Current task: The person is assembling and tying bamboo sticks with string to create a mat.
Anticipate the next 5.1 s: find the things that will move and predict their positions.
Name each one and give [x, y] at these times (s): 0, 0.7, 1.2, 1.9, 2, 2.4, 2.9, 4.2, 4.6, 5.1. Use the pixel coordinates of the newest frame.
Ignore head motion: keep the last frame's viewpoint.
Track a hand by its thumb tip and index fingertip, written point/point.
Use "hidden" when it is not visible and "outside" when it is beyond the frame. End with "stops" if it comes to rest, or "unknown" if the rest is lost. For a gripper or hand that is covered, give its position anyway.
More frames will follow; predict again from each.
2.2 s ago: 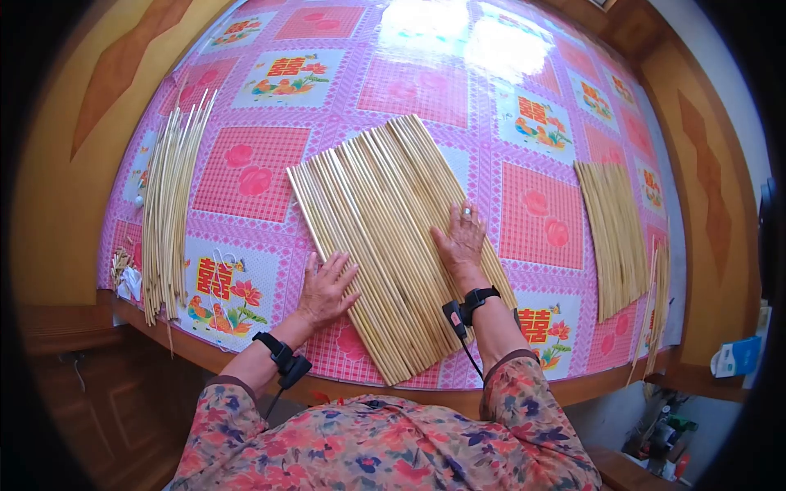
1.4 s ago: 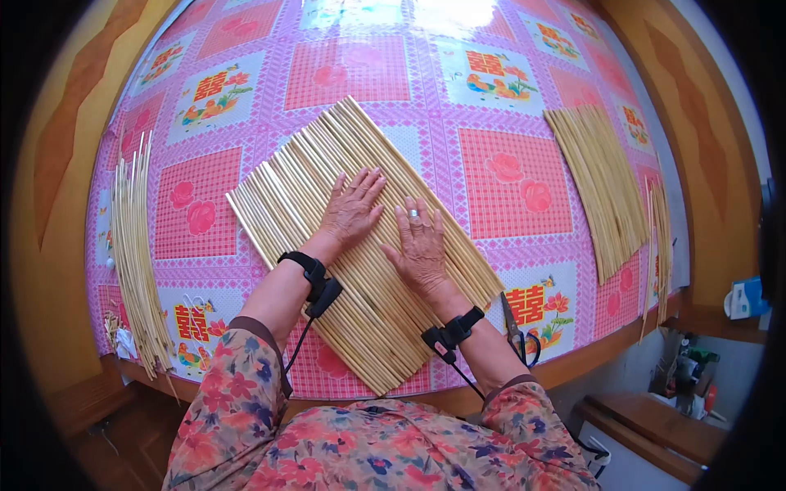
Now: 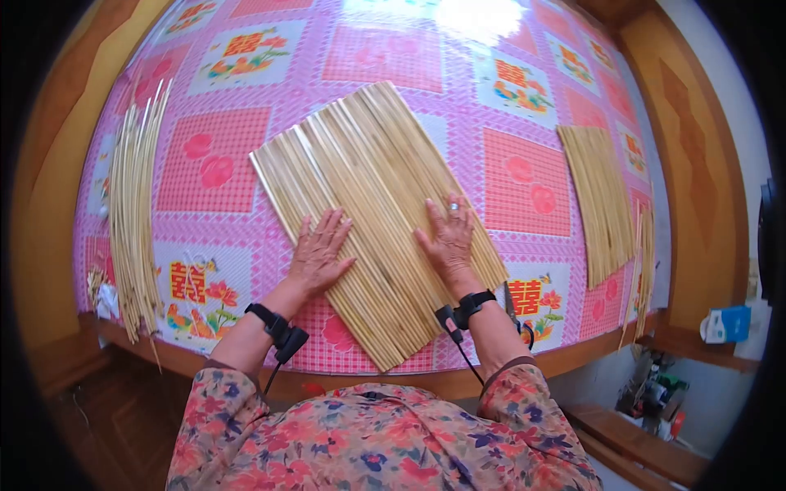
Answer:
left hand: [349, 258]/[343, 218] [358, 254]/[356, 213] [335, 286]/[340, 252] [350, 340]/[360, 317] [342, 338]/[351, 315] [314, 321]/[319, 301] [318, 345]/[322, 324] [301, 323]/[299, 298] [296, 307]/[295, 280] [321, 278]/[315, 243]
right hand: [424, 229]/[438, 198] [424, 228]/[440, 197] [480, 228]/[487, 207] [504, 282]/[503, 269] [499, 289]/[497, 275] [474, 335]/[476, 319] [472, 329]/[477, 314] [452, 307]/[452, 306] [446, 313]/[460, 298] unknown

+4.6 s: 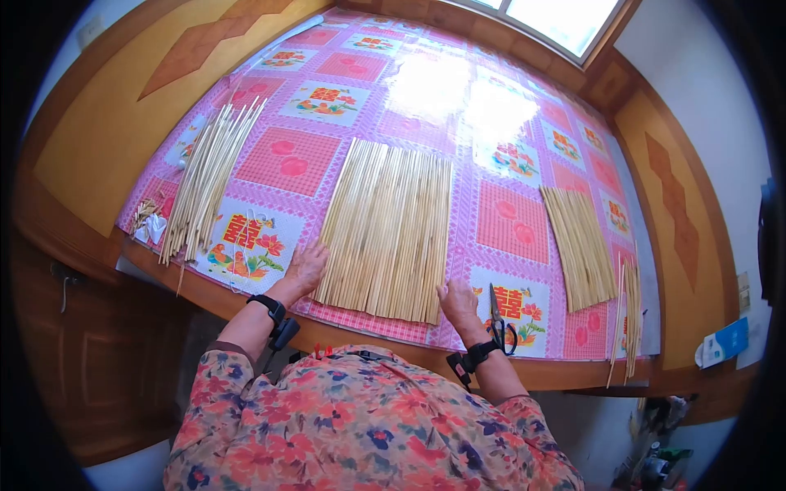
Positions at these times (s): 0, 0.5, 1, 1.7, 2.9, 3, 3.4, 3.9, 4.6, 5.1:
white string: [249, 233] [249, 233] [249, 233] [249, 233] [254, 244] [253, 244] [232, 239] [224, 229] [238, 253] [233, 264]
left hand: [322, 268]/[328, 248] [346, 252]/[348, 228] [345, 253]/[348, 229] [282, 291]/[283, 278] [236, 231]/[238, 232] [240, 233]/[240, 235] [222, 205]/[223, 207] [186, 154]/[190, 149] [168, 173]/[171, 169] [190, 222]/[191, 219]

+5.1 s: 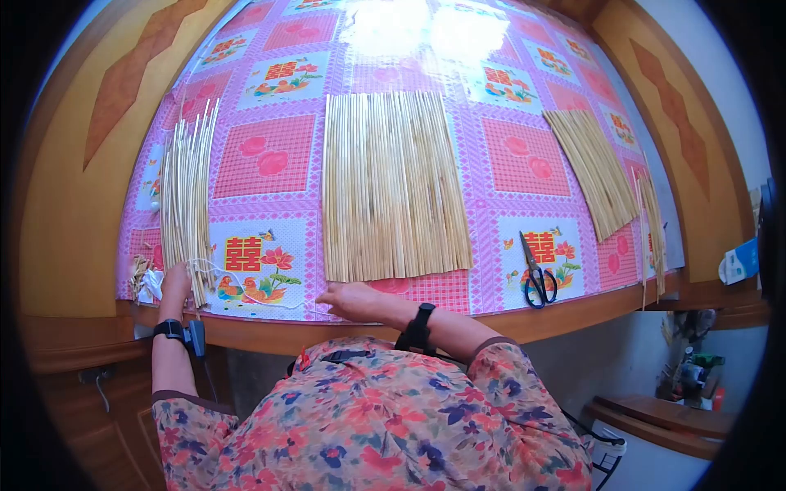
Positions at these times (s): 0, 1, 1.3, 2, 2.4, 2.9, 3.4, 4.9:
large bamboo stick mat: [392, 183] [392, 183] [392, 183] [392, 183] [389, 182] [351, 160] [388, 120] [376, 188]
white string: [246, 292] [203, 268] stops
left hand: [185, 270]/[185, 265] [356, 237]/[354, 211] [356, 243]/[354, 214] [346, 232]/[344, 208] [351, 229]/[350, 219] [361, 165]/[363, 162] [357, 125]/[375, 119] [376, 244]/[377, 214]
right hand: [334, 308]/[319, 297] [427, 204]/[431, 185] [422, 201]/[429, 184] [438, 198]/[448, 179] [452, 217]/[459, 214] [351, 206]/[360, 188] [426, 178]/[401, 180] [401, 226]/[402, 197]

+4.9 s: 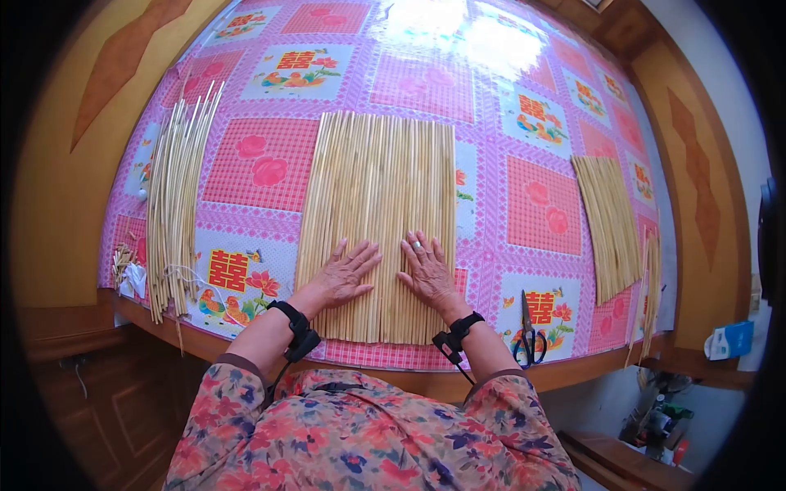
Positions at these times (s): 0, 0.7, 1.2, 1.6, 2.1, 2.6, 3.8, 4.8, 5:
large bamboo stick mat: [381, 221] [378, 223] [378, 223] [381, 224] [358, 240] [396, 264] [370, 240] stops
left hand: [371, 285]/[377, 252] [369, 292]/[376, 260] [361, 283]/[370, 255] [352, 292]/[354, 277] [406, 262]/[398, 250] [379, 280]/[403, 273] [295, 256]/[288, 253] [339, 274]/[343, 244] [315, 255]/[309, 229]
right hand: [401, 271]/[407, 239] [387, 279]/[392, 248] [411, 265]/[421, 240] [445, 279]/[458, 273] [388, 283]/[399, 272] [487, 251]/[470, 241] [445, 279]/[452, 274] [404, 263]/[415, 236] [440, 262]/[454, 247]

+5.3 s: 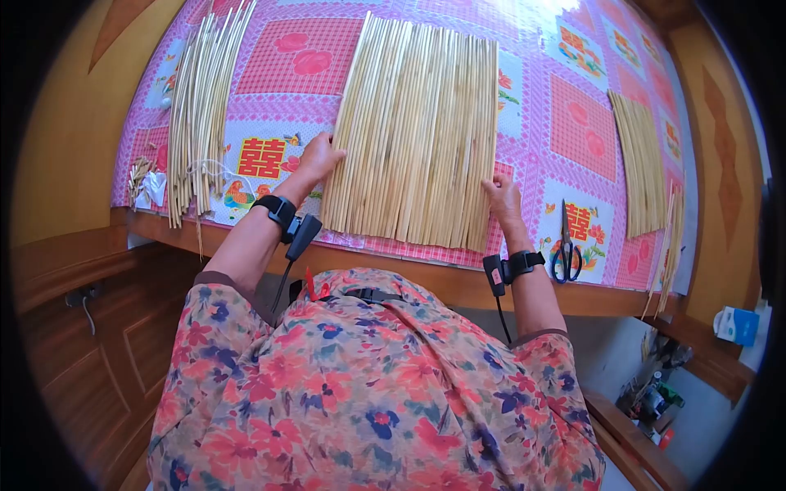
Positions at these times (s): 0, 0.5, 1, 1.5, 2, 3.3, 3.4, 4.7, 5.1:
large bamboo stick mat: [418, 126] [412, 162] [417, 173] stops
white string: [216, 172] [216, 172] [216, 172] [216, 172] [216, 172] [215, 192] [216, 188] [203, 197] [228, 220]
left hand: [341, 147]/[335, 139] [332, 188]/[330, 188] [335, 196]/[327, 165] unknown
right hand: [485, 178]/[490, 176] [480, 224]/[483, 223] [465, 224]/[483, 200] [441, 204]/[459, 176] [444, 208]/[462, 178] [223, 195]/[223, 174] [218, 200]/[221, 192] [357, 194]/[359, 192] [518, 278]/[508, 258]

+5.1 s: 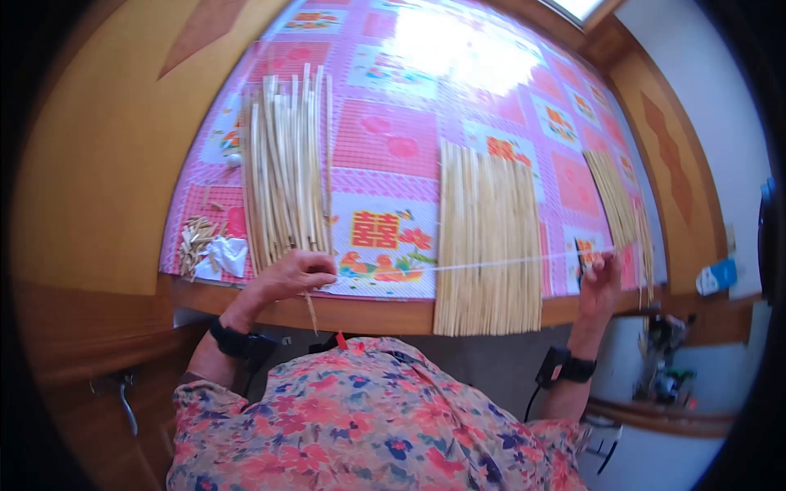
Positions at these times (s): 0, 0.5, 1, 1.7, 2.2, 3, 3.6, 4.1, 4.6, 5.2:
white string: [473, 265] [537, 337] [578, 418] [586, 337] [510, 287] [467, 300] [492, 283] [438, 302] [383, 280] [388, 276]
pile of long loose bamboo sticks: [287, 172] [287, 172] [287, 172] [287, 172] [287, 172] [287, 172] [287, 172] [284, 175] [271, 165] [275, 167]
left hand: [333, 277]/[332, 274] [353, 272]/[352, 274] [415, 290]/[404, 287] [564, 328]/[576, 315] [472, 208]/[486, 201] [322, 173]/[324, 176] [368, 248]/[367, 230] [321, 285]/[318, 255] [263, 272]/[266, 249] [339, 225]/[344, 203]
right hand: [619, 257]/[613, 252] [661, 369]/[658, 368] [655, 408]/[652, 405] [589, 333]/[572, 335] [514, 297]/[504, 297] [563, 361]/[560, 363] [638, 262]/[633, 260] [484, 209]/[481, 207] [383, 231]/[387, 229] [388, 240]/[392, 238]

